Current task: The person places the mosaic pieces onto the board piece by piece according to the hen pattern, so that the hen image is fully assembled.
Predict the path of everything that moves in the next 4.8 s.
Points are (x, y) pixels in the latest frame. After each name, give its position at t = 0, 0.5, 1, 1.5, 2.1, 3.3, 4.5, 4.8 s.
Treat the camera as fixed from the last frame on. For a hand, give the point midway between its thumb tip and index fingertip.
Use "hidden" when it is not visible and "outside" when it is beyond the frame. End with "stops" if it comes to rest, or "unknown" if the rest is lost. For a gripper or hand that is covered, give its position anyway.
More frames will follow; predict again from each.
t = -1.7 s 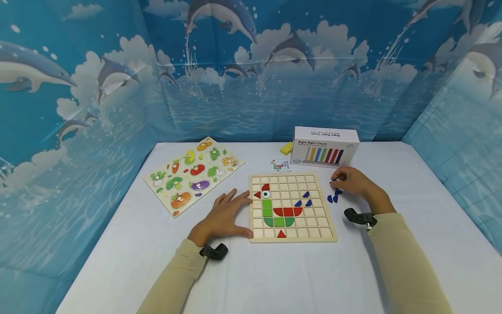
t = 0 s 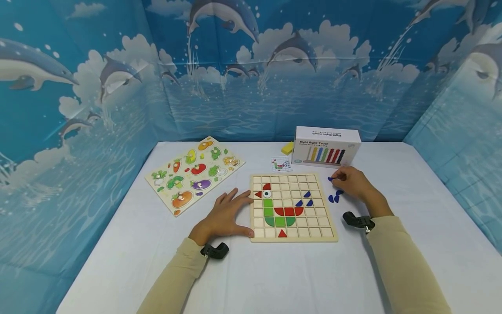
blue semicircle mosaic piece: (331, 179) (333, 179) (332, 182) (314, 208) (313, 213) stops
right hand: (340, 180) (343, 180) (342, 185) (324, 209) (320, 215) (318, 212) (348, 184) (347, 184)

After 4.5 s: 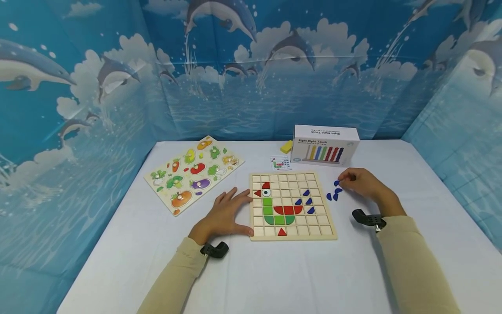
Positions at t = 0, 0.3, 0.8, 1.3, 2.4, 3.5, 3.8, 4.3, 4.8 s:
blue semicircle mosaic piece: (336, 183) (335, 182) (335, 180) (334, 179) (334, 179) (332, 181) (327, 186) (314, 190) (313, 191)
right hand: (347, 182) (345, 182) (345, 182) (344, 182) (344, 182) (342, 184) (336, 189) (325, 193) (324, 194)

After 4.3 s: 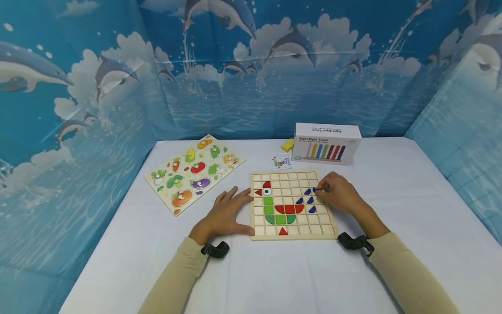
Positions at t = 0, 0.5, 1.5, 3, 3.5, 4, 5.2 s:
blue semicircle mosaic piece: hidden hidden hidden (336, 190) (335, 187) (335, 184) (333, 179)
right hand: (326, 192) (326, 193) (326, 193) (347, 190) (347, 187) (347, 184) (343, 182)

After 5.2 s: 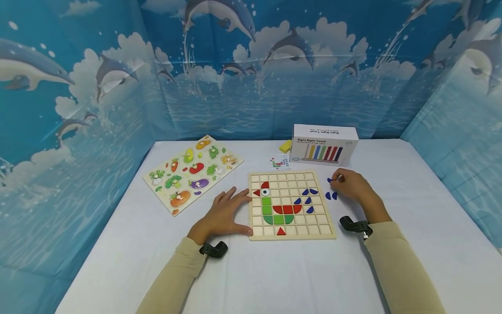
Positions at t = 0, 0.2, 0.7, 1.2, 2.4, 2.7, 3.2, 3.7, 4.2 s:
blue semicircle mosaic piece: (330, 180) (330, 180) (331, 181) (329, 183) (315, 199) stops
right hand: (340, 183) (340, 183) (341, 185) (340, 188) (326, 202) stops

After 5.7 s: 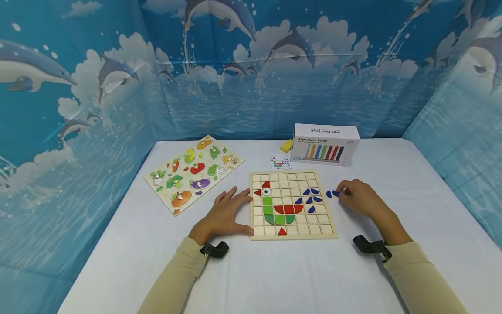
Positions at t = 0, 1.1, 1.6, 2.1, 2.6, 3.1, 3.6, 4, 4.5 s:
blue semicircle mosaic piece: (336, 193) (335, 193) (334, 195) (328, 202) (320, 208) stops
right hand: (346, 195) (346, 197) (344, 200) (338, 207) (329, 211) stops

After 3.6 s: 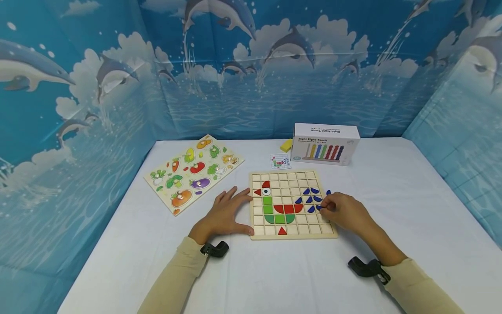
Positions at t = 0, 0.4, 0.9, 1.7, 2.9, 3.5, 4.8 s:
right hand: (329, 211) (329, 211) (329, 211) (339, 198) (338, 194) (338, 195) (338, 203)

